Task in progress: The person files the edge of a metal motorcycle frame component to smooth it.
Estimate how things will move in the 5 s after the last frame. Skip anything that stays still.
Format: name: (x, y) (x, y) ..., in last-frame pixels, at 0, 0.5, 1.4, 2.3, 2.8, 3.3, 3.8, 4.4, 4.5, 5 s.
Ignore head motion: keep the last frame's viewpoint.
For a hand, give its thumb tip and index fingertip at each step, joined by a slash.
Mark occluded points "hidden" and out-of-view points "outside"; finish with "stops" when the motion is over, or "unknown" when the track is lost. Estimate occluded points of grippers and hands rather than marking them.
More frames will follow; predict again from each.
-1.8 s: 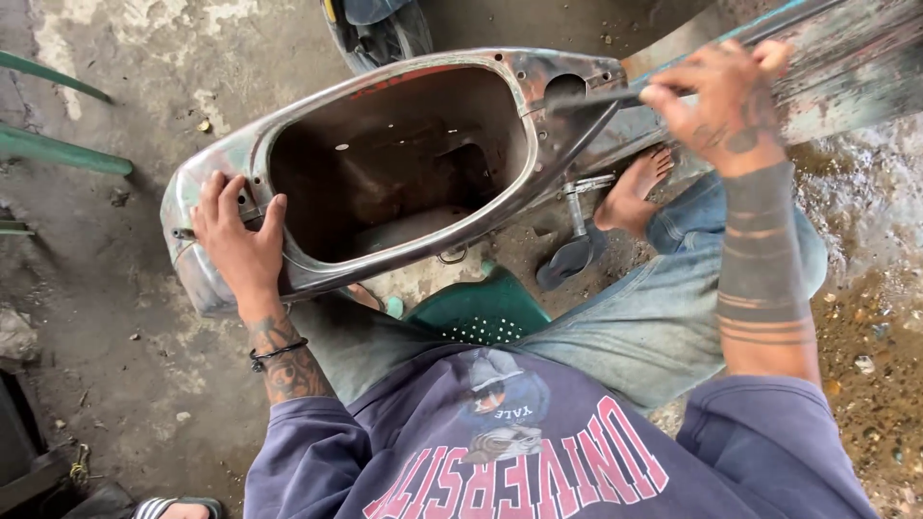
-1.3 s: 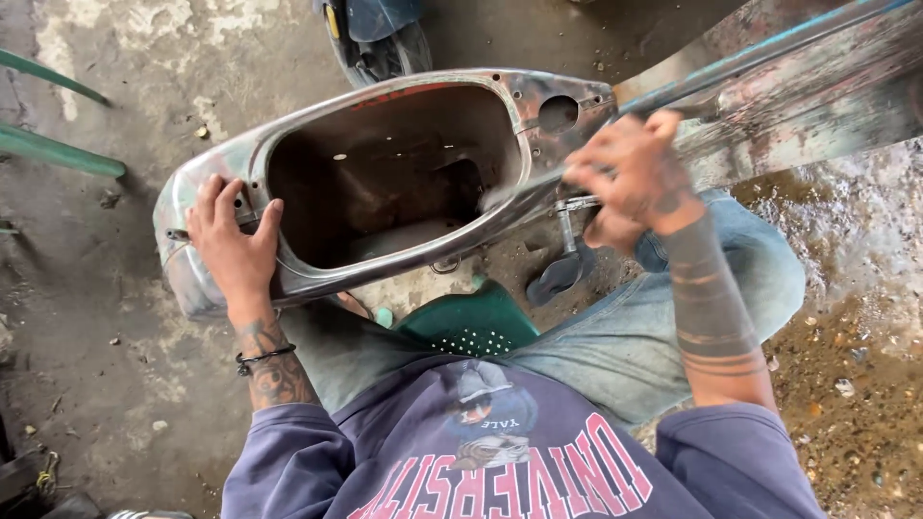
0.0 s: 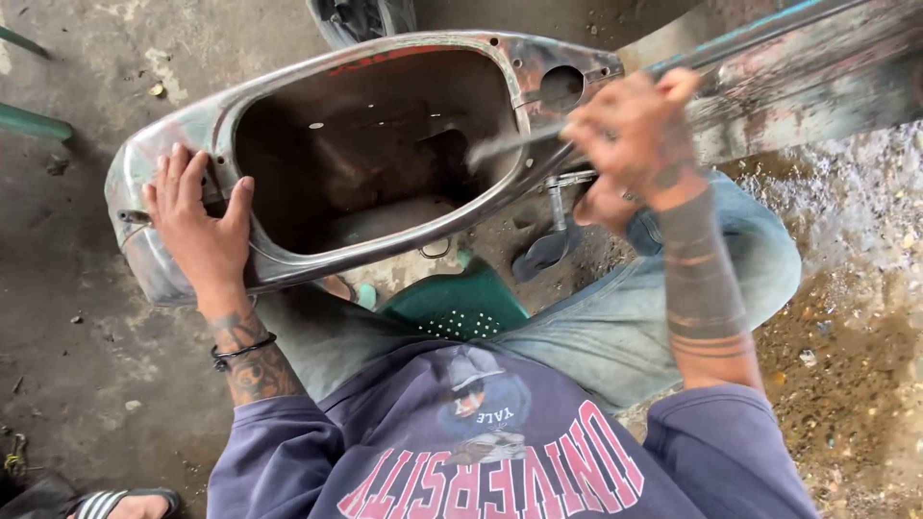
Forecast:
wire brush with red handle: (580, 125) (595, 97) (646, 66) (625, 79) (601, 107) (648, 57) (607, 98) (603, 114) (639, 78) (680, 65)
right hand: (583, 128)/(594, 127) (606, 103)/(613, 101) (660, 83)/(661, 80) (634, 90)/(631, 92) (601, 113)/(609, 115) (667, 76)/(665, 69) (607, 113)/(613, 107) (604, 124)/(614, 117) (654, 96)/(658, 87) (679, 70)/(679, 68)

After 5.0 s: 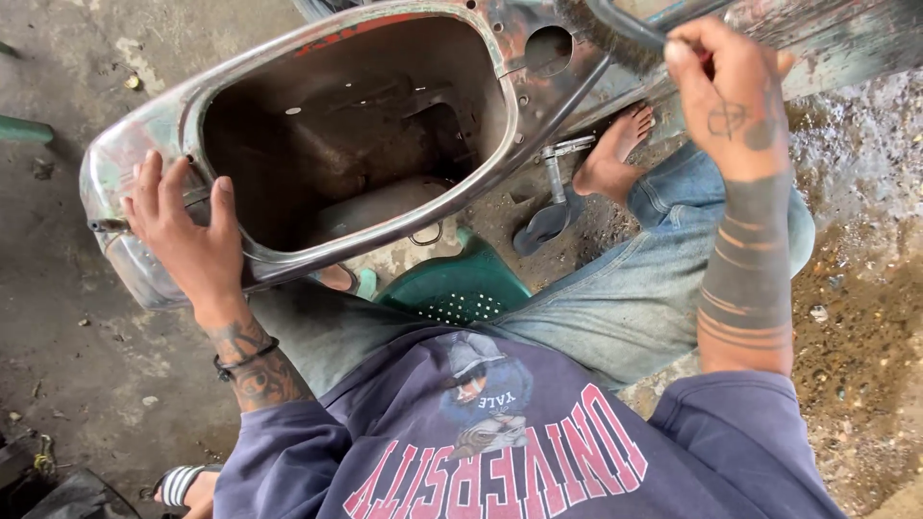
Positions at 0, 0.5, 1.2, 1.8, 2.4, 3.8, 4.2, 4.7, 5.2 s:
wire brush with red handle: (671, 46) (633, 125) (590, 90) (600, 93) (581, 90) (612, 107) (580, 86) (536, 74) (573, 80)
left hand: (228, 189)/(190, 166) (441, 217)/(412, 180) (442, 217)/(412, 209) (442, 215)/(409, 217) stops
right hand: (670, 51)/(670, 49) (643, 133)/(629, 97) (632, 114)/(577, 85) (651, 109)/(582, 88) (618, 117)/(573, 81) (644, 131)/(605, 95) (612, 108)/(575, 79) (565, 96)/(535, 69) (608, 97)/(567, 75)

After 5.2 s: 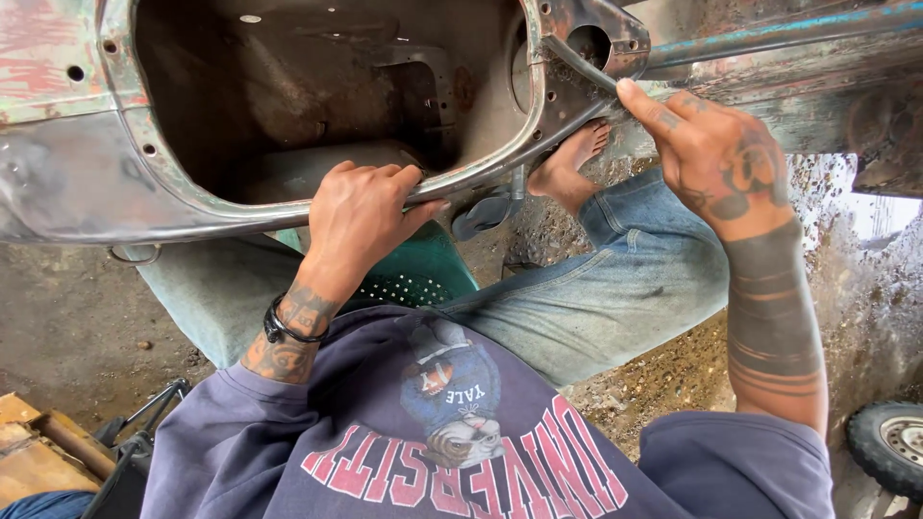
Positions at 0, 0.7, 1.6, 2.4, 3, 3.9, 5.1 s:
wire brush with red handle: (627, 92) (647, 136) (628, 101) (636, 118) (643, 113) (649, 128) (662, 126)
right hand: (656, 120)/(625, 86) (684, 169)/(641, 127) (661, 138)/(625, 91) (658, 153)/(634, 102) (667, 148)/(639, 101) (672, 163)/(647, 116) (686, 163)/(655, 115)

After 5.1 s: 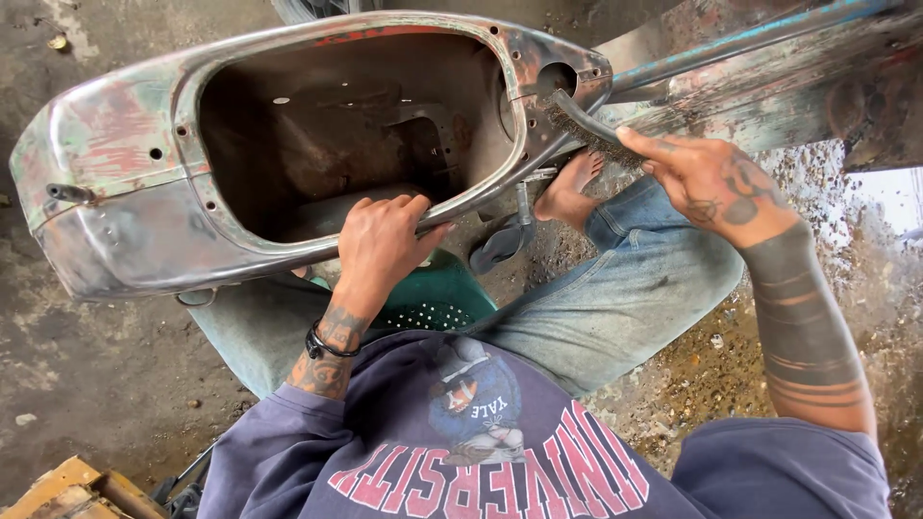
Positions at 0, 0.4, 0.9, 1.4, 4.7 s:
wire brush with red handle: (627, 138) (627, 143) (603, 131) (624, 147) (617, 143)
left hand: (449, 230)/(417, 221) (448, 230)/(418, 223) (448, 231)/(417, 224) (447, 233)/(417, 225) outside
right hand: (655, 167)/(618, 130) (646, 170)/(617, 134) (627, 160)/(598, 122) (640, 172)/(614, 133) (636, 178)/(611, 131)

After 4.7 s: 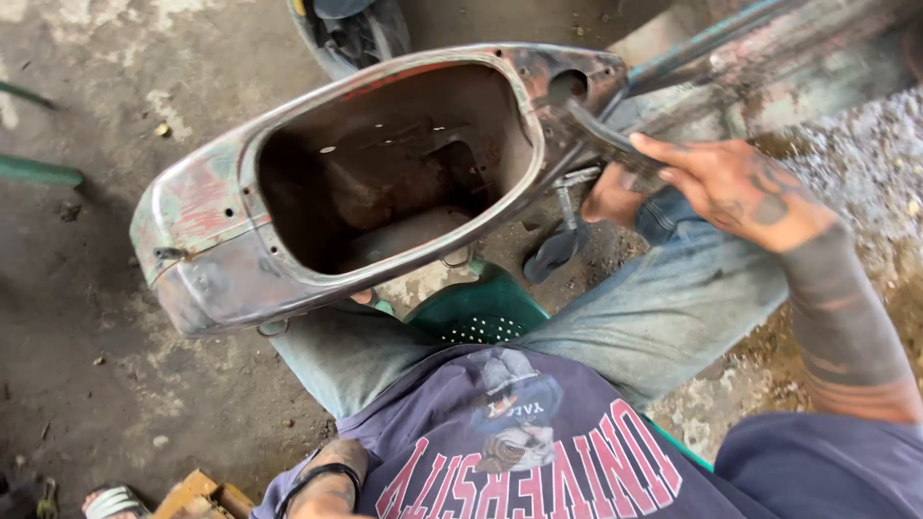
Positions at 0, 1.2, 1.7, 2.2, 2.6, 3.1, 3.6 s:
wire brush with red handle: (642, 147) (624, 182) (644, 229) (656, 133) (795, 134) (766, 166) (792, 161)
left hand: outside (440, 241)/(408, 254) (436, 235)/(404, 247) (435, 234)/(404, 244) (436, 232)/(412, 243) (438, 250)/(420, 254) (629, 180)/(580, 115)
right hand: (665, 178)/(634, 136) (645, 212)/(623, 170) (671, 253)/(644, 217) (671, 165)/(659, 116) (782, 156)/(777, 154) (756, 177)/(746, 183) (786, 190)/(784, 175)

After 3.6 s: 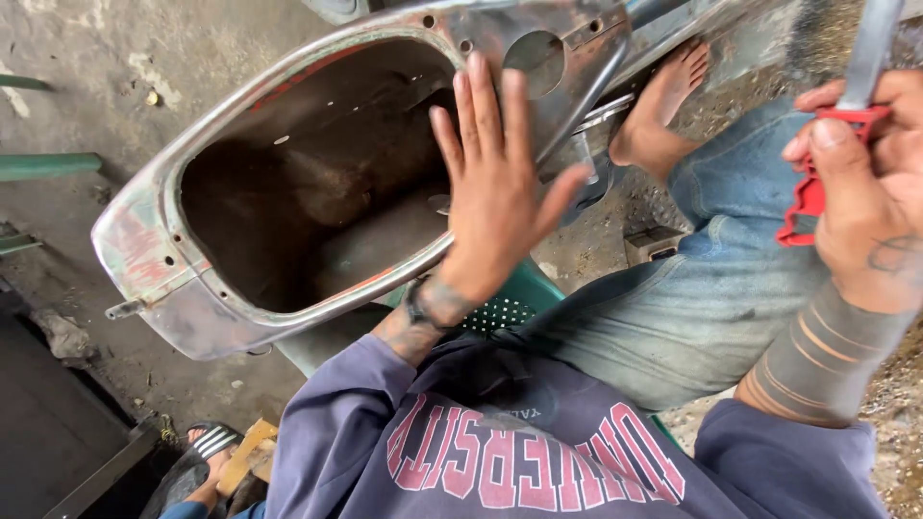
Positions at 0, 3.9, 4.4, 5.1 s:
wire brush with red handle: (857, 98) outside (792, 16) (612, 166)
left hand: (587, 163)/(506, 75) (104, 383)/(32, 369) (127, 345)/(89, 309) (414, 271)/(383, 246)
right hand: (835, 153)/(839, 118) outside (785, 46)/(786, 21) (634, 209)/(616, 141)

